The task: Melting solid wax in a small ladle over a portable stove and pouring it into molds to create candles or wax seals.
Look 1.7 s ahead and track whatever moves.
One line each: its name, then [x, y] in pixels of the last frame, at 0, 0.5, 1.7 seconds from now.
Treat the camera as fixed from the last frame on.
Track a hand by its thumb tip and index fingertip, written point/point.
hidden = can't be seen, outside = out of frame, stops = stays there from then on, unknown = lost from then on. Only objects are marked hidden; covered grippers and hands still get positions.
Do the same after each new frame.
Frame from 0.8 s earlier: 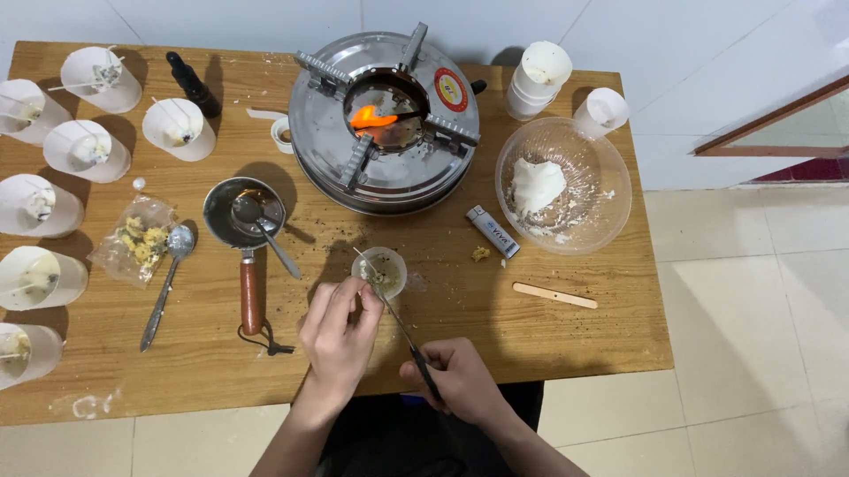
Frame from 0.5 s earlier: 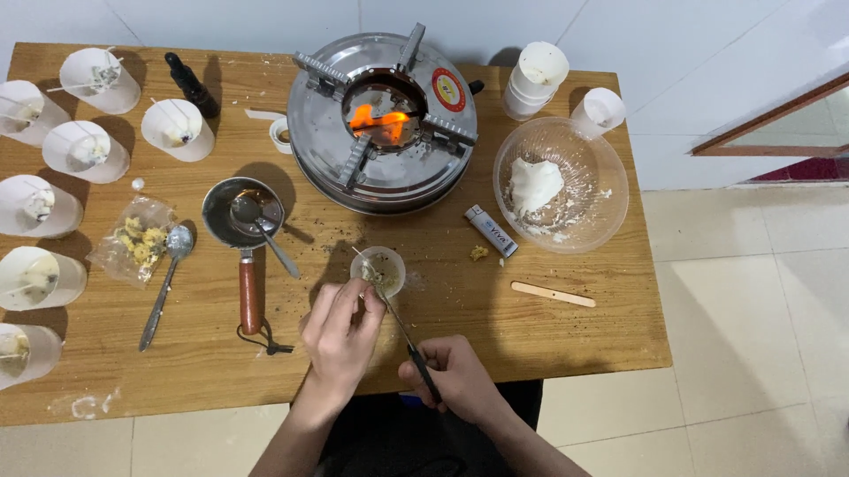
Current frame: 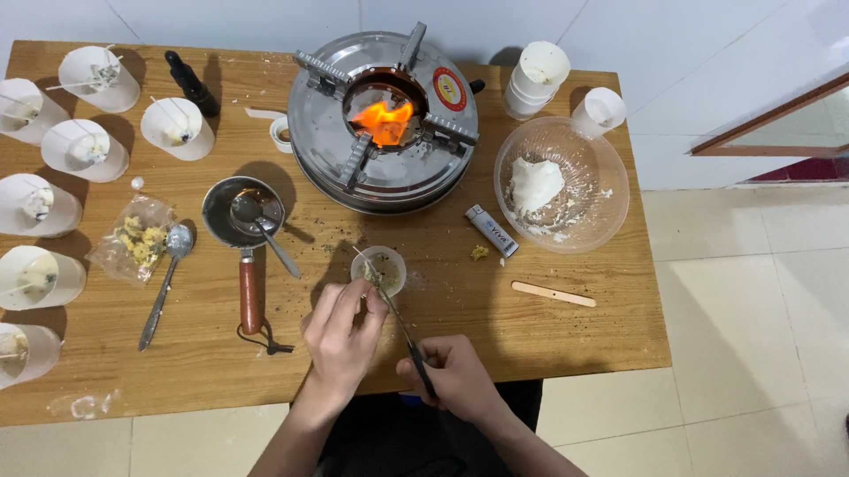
black-handled scissors: [409, 341] [412, 343] [461, 265]
left hand: [364, 285]/[368, 284] [349, 287]/[354, 286] [342, 286]/[352, 290]
right hand: [393, 363]/[424, 383] [396, 365]/[420, 382] [472, 296]/[496, 291]

